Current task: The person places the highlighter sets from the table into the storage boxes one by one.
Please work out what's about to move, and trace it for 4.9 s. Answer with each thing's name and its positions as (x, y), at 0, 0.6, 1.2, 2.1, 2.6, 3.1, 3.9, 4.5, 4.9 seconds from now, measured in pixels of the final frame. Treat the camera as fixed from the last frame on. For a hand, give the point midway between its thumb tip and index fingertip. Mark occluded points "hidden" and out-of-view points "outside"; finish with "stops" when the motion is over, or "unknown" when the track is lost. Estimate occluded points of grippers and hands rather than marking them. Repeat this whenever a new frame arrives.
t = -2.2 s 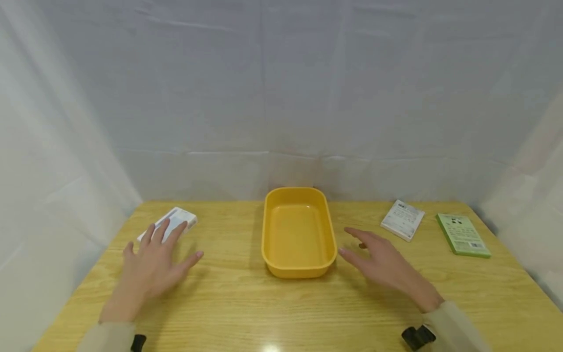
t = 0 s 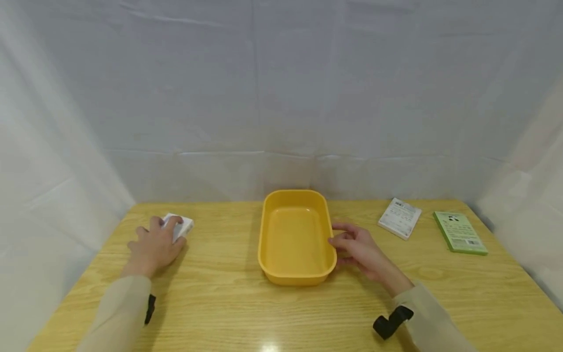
yellow plastic storage box: (296, 238) (306, 244) stops
white highlighter box with blue panel: (172, 230) (176, 233) (176, 236) (181, 241) (192, 240) (200, 236) (218, 234) (233, 233) (244, 232)
left hand: (179, 226) (182, 230) (181, 230) (189, 235) (199, 235) (206, 232) (222, 235) (238, 235) (248, 234)
right hand: (321, 231) (330, 237) stops

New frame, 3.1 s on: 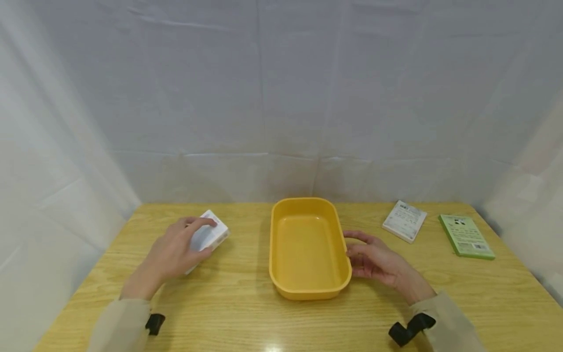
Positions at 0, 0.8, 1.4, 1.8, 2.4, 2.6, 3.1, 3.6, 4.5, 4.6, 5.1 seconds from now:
white highlighter box with blue panel: (203, 238) (221, 236) (237, 235) (248, 234) (269, 233) (274, 233) (287, 237) (301, 242) (310, 250) stops
left hand: (209, 234) (226, 236) (241, 236) (251, 236) (271, 236) (275, 237) (288, 242) (301, 248) (311, 257) stops

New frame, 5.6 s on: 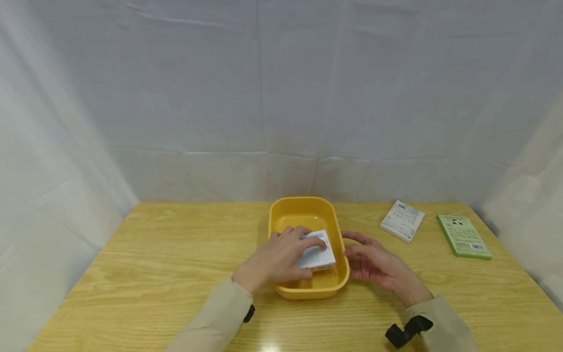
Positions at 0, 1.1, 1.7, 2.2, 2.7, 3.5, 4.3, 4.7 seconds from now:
left hand: (310, 256) (310, 265) (303, 242) (269, 226) (262, 236) stops
right hand: (332, 239) (333, 240) (332, 240) (332, 241) (332, 240) (334, 242) (339, 241) (344, 236)

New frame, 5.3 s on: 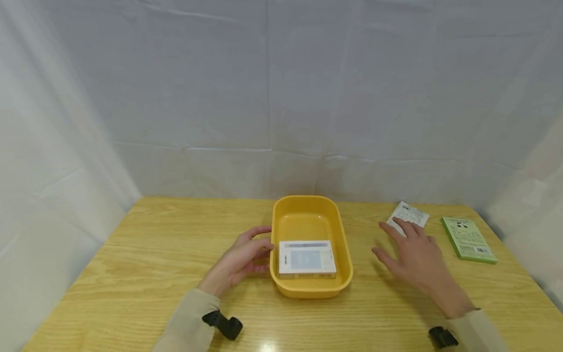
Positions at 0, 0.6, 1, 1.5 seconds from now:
right hand: (366, 234) (380, 235) (388, 235) (401, 233)

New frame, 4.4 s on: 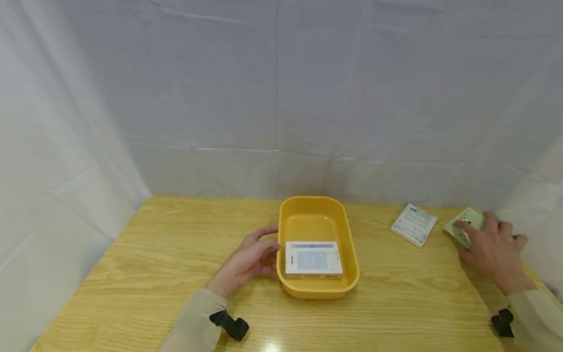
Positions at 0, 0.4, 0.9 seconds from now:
green highlighter box with panda: (469, 228) (462, 224) (451, 217)
right hand: (446, 237) (441, 233) (428, 226)

